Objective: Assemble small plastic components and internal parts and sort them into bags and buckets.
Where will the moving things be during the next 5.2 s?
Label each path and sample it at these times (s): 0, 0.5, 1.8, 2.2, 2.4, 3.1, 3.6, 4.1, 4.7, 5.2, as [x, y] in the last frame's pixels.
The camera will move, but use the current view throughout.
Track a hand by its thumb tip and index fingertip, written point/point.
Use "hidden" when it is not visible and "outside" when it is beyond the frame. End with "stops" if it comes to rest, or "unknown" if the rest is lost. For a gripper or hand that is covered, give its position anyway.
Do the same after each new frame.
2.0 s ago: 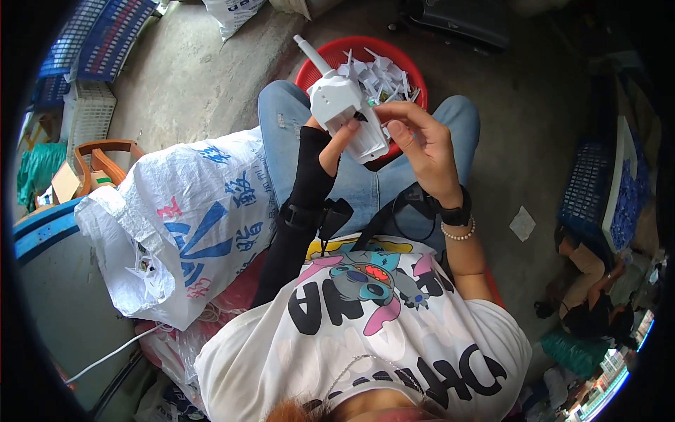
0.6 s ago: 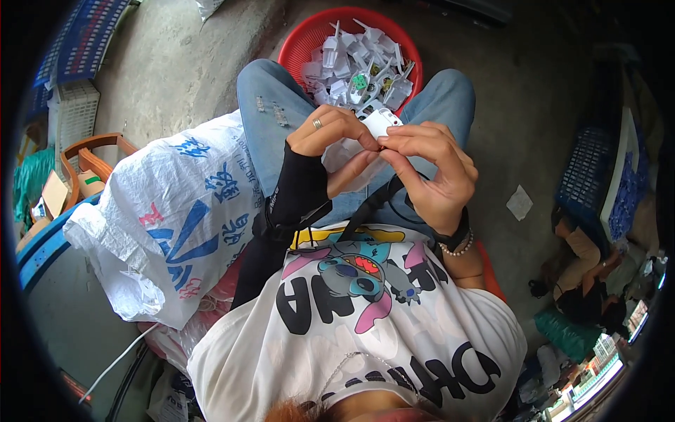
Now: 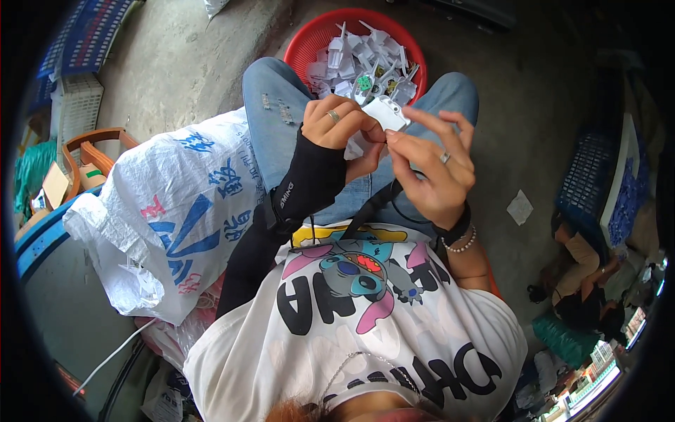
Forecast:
white toy walkie-talkie back shell: [378, 120] [370, 121] [363, 108] [354, 111] [354, 102] [363, 99] [352, 110] [365, 112] [367, 101] [371, 98]
red and black wire: hidden hidden [367, 146] [373, 151] [368, 142] [363, 132] [360, 138] [366, 131] [361, 121] [356, 112]
left hand: [373, 146]/[372, 135] [362, 142]/[362, 135] [360, 135]/[357, 122] [350, 125]/[348, 115] [357, 126]/[353, 116] [358, 117]/[355, 106] [362, 123]/[354, 114] [360, 119]/[353, 115] [356, 101]/[360, 110] [339, 88]/[347, 100]
right hand: [396, 150]/[399, 141] [395, 143]/[395, 140] [383, 122]/[385, 123] [375, 131]/[373, 120] [376, 120]/[376, 113] [380, 116]/[381, 109] [376, 122]/[378, 113] [375, 122]/[374, 112] [378, 119]/[379, 114] [378, 115]/[379, 112]

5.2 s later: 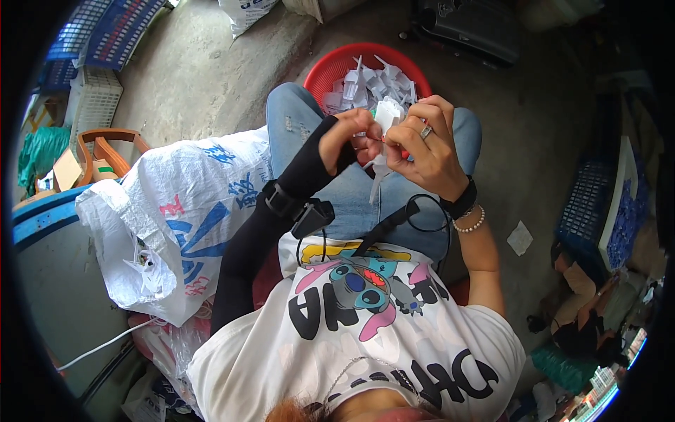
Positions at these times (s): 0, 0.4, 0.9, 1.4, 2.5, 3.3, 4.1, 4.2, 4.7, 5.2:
white toy walkie-talkie back shell: [386, 127] [382, 135] [378, 120] [318, 93] hidden hidden hidden hidden hidden hidden
white toy walkie-talkie back shell: hidden hidden hidden hidden hidden [134, 220] [86, 282] [78, 305] [239, 184] [339, 179]
white front shell with green circuit board: hidden hidden hidden hidden hidden hidden [95, 237] [83, 229] [353, 126] [425, 104]
red and black wire: [373, 138] [380, 123] [352, 103] [421, 95] [395, 92] [379, 112] [360, 114] hidden hidden hidden
red and black wire: hidden hidden hidden hidden hidden hidden hidden [74, 278] [278, 156] [376, 155]
left hand: [360, 116]/[366, 127] [387, 176]/[383, 106] [379, 150]/[373, 101] [331, 103]/[318, 83] [108, 223]/[110, 214] [134, 223]/[125, 216] [77, 294]/[77, 270] [72, 321]/[63, 294] [215, 170]/[242, 133] [288, 148]/[345, 150]
right hand: [392, 142]/[393, 139] [395, 135]/[398, 128] [387, 124]/[391, 109] [427, 103]/[430, 97] [408, 77]/[398, 74] [390, 107]/[381, 103] [374, 110]/[364, 105] [358, 117]/[341, 105] [346, 167]/[342, 148] [402, 146]/[406, 139]

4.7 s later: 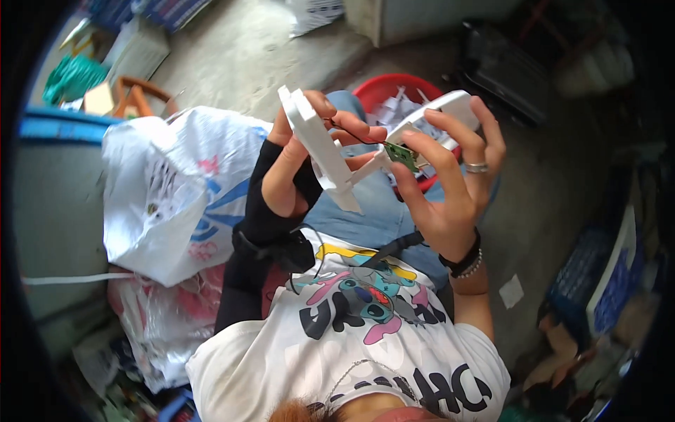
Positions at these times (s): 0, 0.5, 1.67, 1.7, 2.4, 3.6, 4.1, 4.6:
white toy walkie-talkie back shell: [316, 146] [389, 176] [401, 177] [401, 175] [396, 176] [438, 182] [425, 174] [434, 175]
white front shell with green circuit board: [424, 129] [469, 135] [426, 151] [426, 149] [429, 135] hidden hidden hidden
red and black wire: [356, 135] [422, 165] hidden hidden hidden hidden hidden [425, 127]
left hand: [303, 125]/[332, 105] [355, 136]/[399, 153] [411, 152]/[407, 154] [410, 151]/[406, 153] [404, 146]/[403, 153] [420, 154]/[426, 141] [423, 177]/[424, 150] [419, 167]/[423, 143]
right hand: [402, 164]/[409, 145] [442, 165]/[449, 159] [417, 148]/[419, 149] [415, 146]/[418, 147] [436, 129]/[438, 131] [446, 173]/[461, 158] [434, 188]/[445, 172] [430, 182]/[445, 169]

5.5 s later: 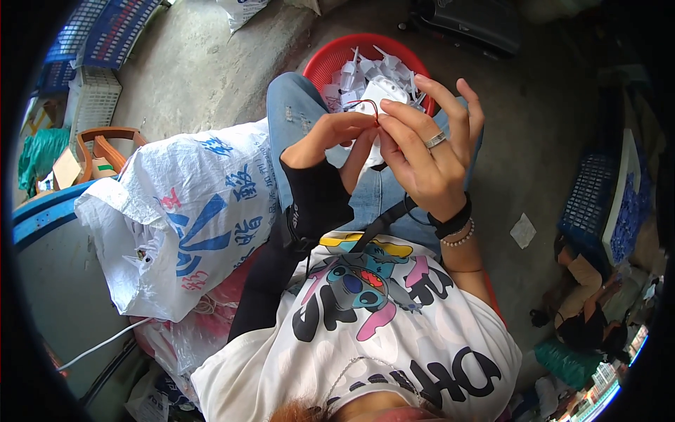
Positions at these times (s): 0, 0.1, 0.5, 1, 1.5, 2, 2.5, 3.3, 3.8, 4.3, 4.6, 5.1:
white toy walkie-talkie back shell: [378, 114] [375, 113] [368, 132] [374, 116] [367, 124] [351, 111] [356, 108] [361, 106] [353, 106] [350, 125] [352, 131] [290, 134]
red and black wire: [366, 104] [367, 108] [372, 104] [367, 99] [365, 87] [354, 88] [346, 86] [370, 108] [361, 94] [351, 107] [360, 88] hidden
left hand: [368, 136]/[364, 123] [372, 138]/[368, 122] [365, 129]/[365, 115] [370, 125]/[363, 111] [370, 123]/[359, 114] [360, 118]/[352, 112] [360, 121]/[353, 114] [359, 123]/[353, 113] [349, 120]/[344, 112] [343, 121]/[327, 88] [332, 122]/[339, 94] [263, 133]/[272, 107]
right hand: [390, 131]/[393, 121] [400, 128]/[392, 117] [391, 127]/[388, 121] [393, 121]/[392, 116] [382, 123]/[387, 125] [380, 116]/[379, 114] [379, 119]/[376, 111] [378, 112]/[380, 105] [396, 91]/[397, 81] [381, 109]/[358, 104] [368, 111]/[357, 109] [350, 84]/[351, 81]

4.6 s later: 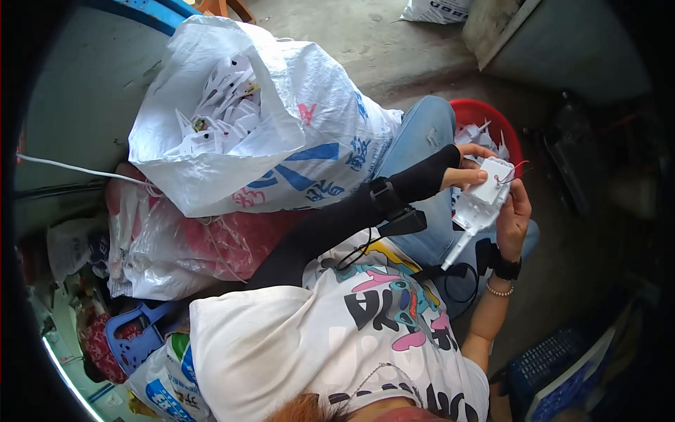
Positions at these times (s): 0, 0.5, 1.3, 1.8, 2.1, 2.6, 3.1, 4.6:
white toy walkie-talkie back shell: [484, 194] [440, 156] hidden hidden hidden hidden hidden hidden
white toy walkie-talkie back shell: hidden hidden hidden [224, 82] [183, 63] [451, 133] [506, 197] [485, 217]
white front shell with green circuit board: hidden hidden hidden hidden [170, 50] [417, 97] [481, 165] [471, 157]
red and black wire: hidden hidden hidden hidden hidden hidden [495, 186] [480, 193]
left hand: [483, 179]/[491, 161] [427, 138]/[438, 123] [215, 100]/[230, 87] [212, 96]/[208, 72] [183, 86]/[173, 66] [450, 187]/[443, 128] [487, 196]/[483, 188] [468, 211]/[477, 175]
right hand: [505, 192]/[498, 183] [472, 146]/[472, 144] [498, 167]/[505, 156] [505, 158]/[508, 136] [516, 180]/[518, 157] [450, 242]/[503, 188] [480, 221]/[510, 209] [487, 206]/[495, 204]

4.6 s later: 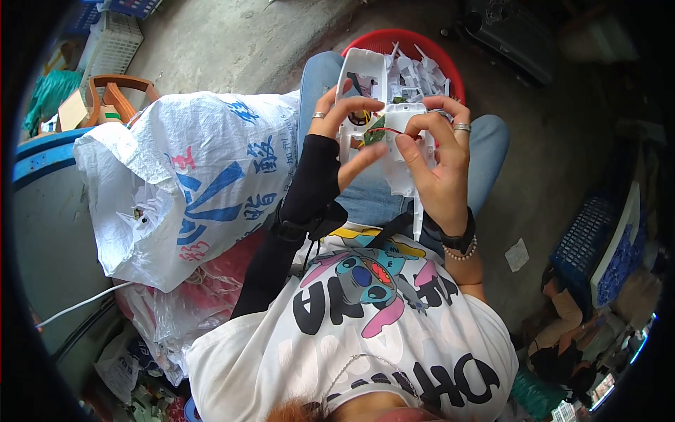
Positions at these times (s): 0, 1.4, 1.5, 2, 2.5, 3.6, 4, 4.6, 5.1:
white toy walkie-talkie back shell: [405, 153] [402, 187] [424, 165] [442, 143] [431, 143] [421, 142] [413, 114] [403, 111] [404, 118]
white front shell with green circuit board: [361, 97] [349, 66] [363, 67] [416, 122] hidden hidden hidden hidden hidden
red and black wire: [387, 130] hidden hidden [467, 108] hidden [406, 130] [400, 134] [397, 130] hidden
left hand: [386, 155]/[375, 113] [351, 89]/[343, 85] [367, 90]/[359, 90] [422, 90]/[427, 92] [431, 140]/[410, 101] [395, 146]/[399, 131] [384, 141]/[388, 130] [387, 139]/[383, 127] [390, 137]/[383, 128]
right hand: [403, 140]/[409, 134] [413, 148]/[412, 149] [451, 127]/[440, 135] [478, 115]/[466, 116] [456, 106]/[441, 99] [421, 143]/[428, 138] [410, 141]/[418, 135] [410, 142]/[414, 134] [405, 137]/[409, 136]

